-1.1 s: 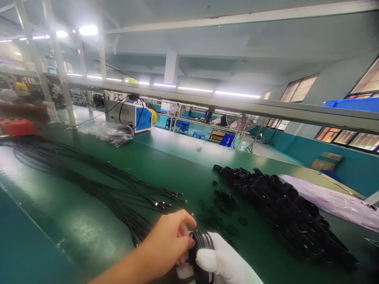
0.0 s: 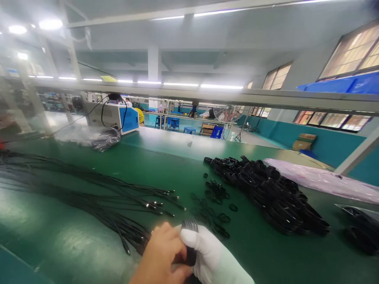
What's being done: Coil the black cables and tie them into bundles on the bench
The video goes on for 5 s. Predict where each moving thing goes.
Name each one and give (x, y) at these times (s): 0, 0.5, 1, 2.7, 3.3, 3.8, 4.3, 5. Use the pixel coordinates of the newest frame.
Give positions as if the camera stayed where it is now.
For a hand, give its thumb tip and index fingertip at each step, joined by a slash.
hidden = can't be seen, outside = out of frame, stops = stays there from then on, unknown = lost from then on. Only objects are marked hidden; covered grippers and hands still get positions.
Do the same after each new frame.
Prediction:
black cable: (189, 243) (187, 248) (186, 244) (208, 222) (191, 238) (195, 236) (198, 235) (190, 224)
left hand: (181, 269)/(182, 263) (173, 239)/(180, 237) (175, 237)/(181, 237) unknown
right hand: (186, 232)/(182, 240) (179, 259)/(171, 255) (174, 267)/(173, 263) (196, 239)/(195, 221) (183, 247)/(182, 214) unknown

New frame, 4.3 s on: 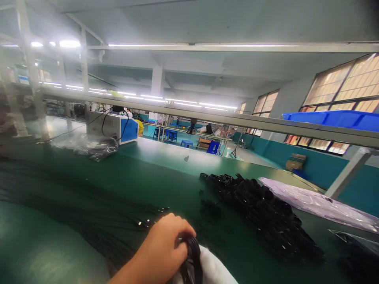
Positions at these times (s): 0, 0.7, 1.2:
black cable: (192, 259) (184, 247) (180, 253)
left hand: (181, 247)/(195, 241) (177, 238)/(175, 238) (180, 254)/(173, 258)

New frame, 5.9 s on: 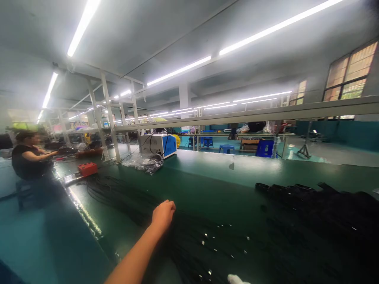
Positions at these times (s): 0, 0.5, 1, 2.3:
black cable: (174, 211) (169, 197) outside outside
left hand: (178, 213)/(176, 209) (166, 193)/(170, 193) outside outside

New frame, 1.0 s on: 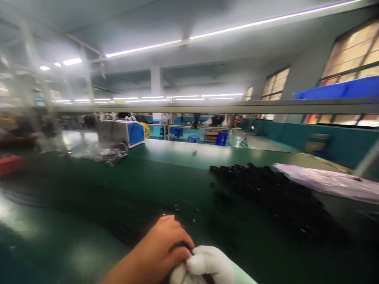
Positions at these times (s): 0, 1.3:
black cable: (193, 254) (210, 260)
left hand: (188, 244)/(195, 247) (199, 241)/(196, 245)
right hand: (194, 264)/outside (217, 248)/(198, 250)

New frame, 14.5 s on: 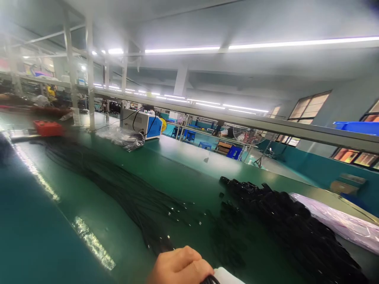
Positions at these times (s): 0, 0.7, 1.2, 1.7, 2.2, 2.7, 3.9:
black cable: hidden (201, 263) (208, 259) (201, 261) (205, 259) (200, 263) (236, 244)

